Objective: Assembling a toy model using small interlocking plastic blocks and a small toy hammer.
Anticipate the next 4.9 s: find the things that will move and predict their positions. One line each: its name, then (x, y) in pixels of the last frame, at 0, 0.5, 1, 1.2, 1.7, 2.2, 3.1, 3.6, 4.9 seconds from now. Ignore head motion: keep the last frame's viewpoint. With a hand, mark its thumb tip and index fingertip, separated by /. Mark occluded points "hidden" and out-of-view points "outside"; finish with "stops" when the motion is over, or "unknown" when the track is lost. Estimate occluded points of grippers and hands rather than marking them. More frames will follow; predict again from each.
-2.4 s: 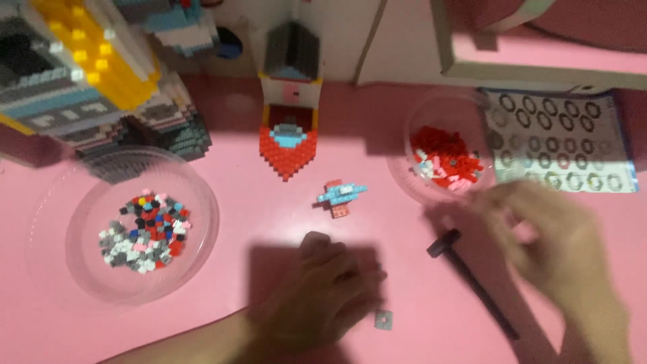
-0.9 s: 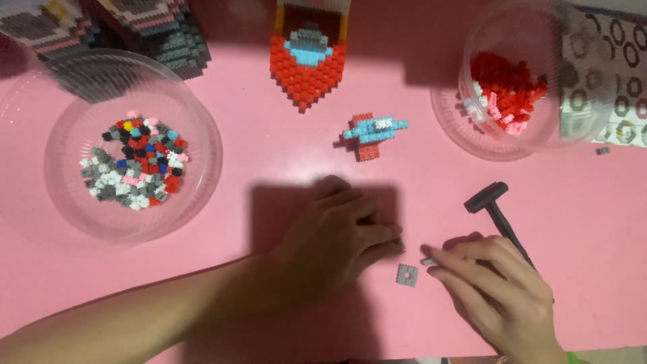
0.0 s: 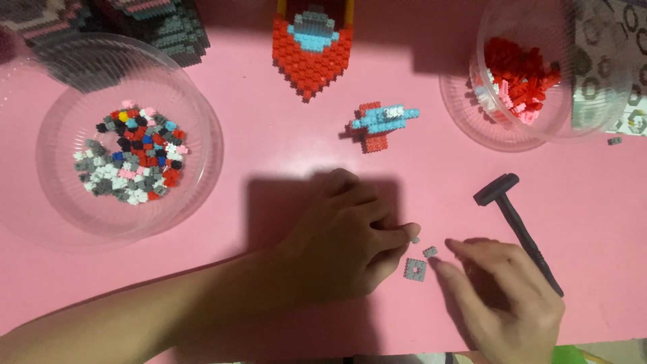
gray block strip: (414, 240) hidden hidden hidden hidden hidden (399, 263) hidden (412, 240)
right hand: (441, 263)/(454, 240) (428, 258)/(438, 235) (423, 259)/(437, 233) (423, 257)/(436, 234) (422, 257)/(435, 233) (424, 255)/(438, 234) (425, 260)/(437, 233) (429, 253)/(433, 235) (419, 253)/(429, 232)

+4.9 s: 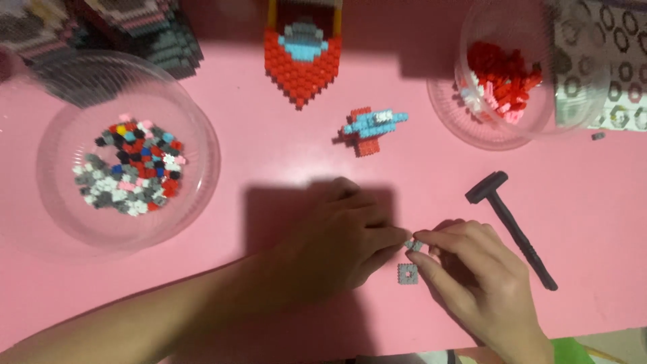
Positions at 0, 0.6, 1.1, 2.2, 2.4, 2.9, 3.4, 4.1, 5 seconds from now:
gray block strip: (408, 243) (406, 244) (404, 246) (401, 225) (400, 229) stops
short gray block: (417, 246) (417, 257) (433, 245) (428, 244) (426, 243) (418, 228) (413, 225) (410, 226) (407, 223)
left hand: (395, 260)/(404, 244) (401, 273)/(396, 269) (387, 256)/(404, 242) (394, 243)/(396, 217) (397, 246)/(400, 219) (400, 242)/(402, 229) (398, 236)/(403, 221) (397, 229)/(394, 230) (394, 246)/(396, 229)
right hand: (416, 255)/(424, 233) (421, 262)/(422, 255) (429, 253)/(441, 239) (426, 250)/(436, 231) (438, 253)/(440, 227) (420, 237)/(423, 222) (415, 228)/(418, 217) (416, 229)/(421, 215) (579, 194)/(577, 186)

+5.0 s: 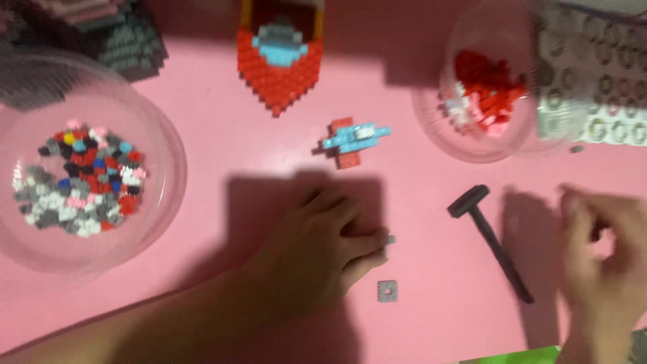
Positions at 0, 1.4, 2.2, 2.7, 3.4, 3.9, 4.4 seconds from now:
gray block strip: (386, 249) (379, 262) (381, 264) (376, 262) (384, 256) (374, 256) (370, 260)
short gray block: (390, 240) hidden hidden hidden hidden (382, 248) (373, 252)
short gray block: (576, 150) (390, 255) (384, 254) (380, 261) (382, 263) (383, 264) (367, 269)
left hand: (377, 264)/(380, 245) (375, 279)/(365, 265) (375, 276)/(359, 266) (373, 270)/(359, 269) (382, 272)/(372, 253) (377, 277)/(371, 251) (367, 272)/(359, 260)
right hand: (558, 210)/(557, 202) (395, 264)/(397, 244) (395, 263)/(398, 248) (397, 269)/(400, 257) (556, 82)/(540, 63) (535, 134)/(546, 118) unknown

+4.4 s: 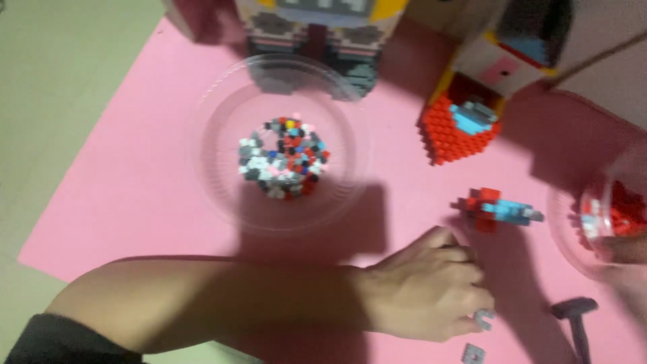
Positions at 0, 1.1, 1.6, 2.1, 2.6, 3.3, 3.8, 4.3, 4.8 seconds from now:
gray block strip: (479, 318) (482, 314) (489, 313) (496, 312) (490, 308) stops
short gray block: (486, 313) hidden hidden hidden (500, 306) (497, 305) hidden hidden hidden
tiny gray cube block: hidden hidden (541, 298) (515, 330) (514, 332) (499, 319) (494, 311) stops
left hand: (475, 329)/(465, 314) (460, 320)/(476, 302) (475, 318)/(462, 283) (475, 319)/(495, 308) (479, 319)/(486, 304) (482, 319)/(481, 307) (487, 317)/(476, 304) (486, 317)/(479, 303) (480, 310)/(475, 303)

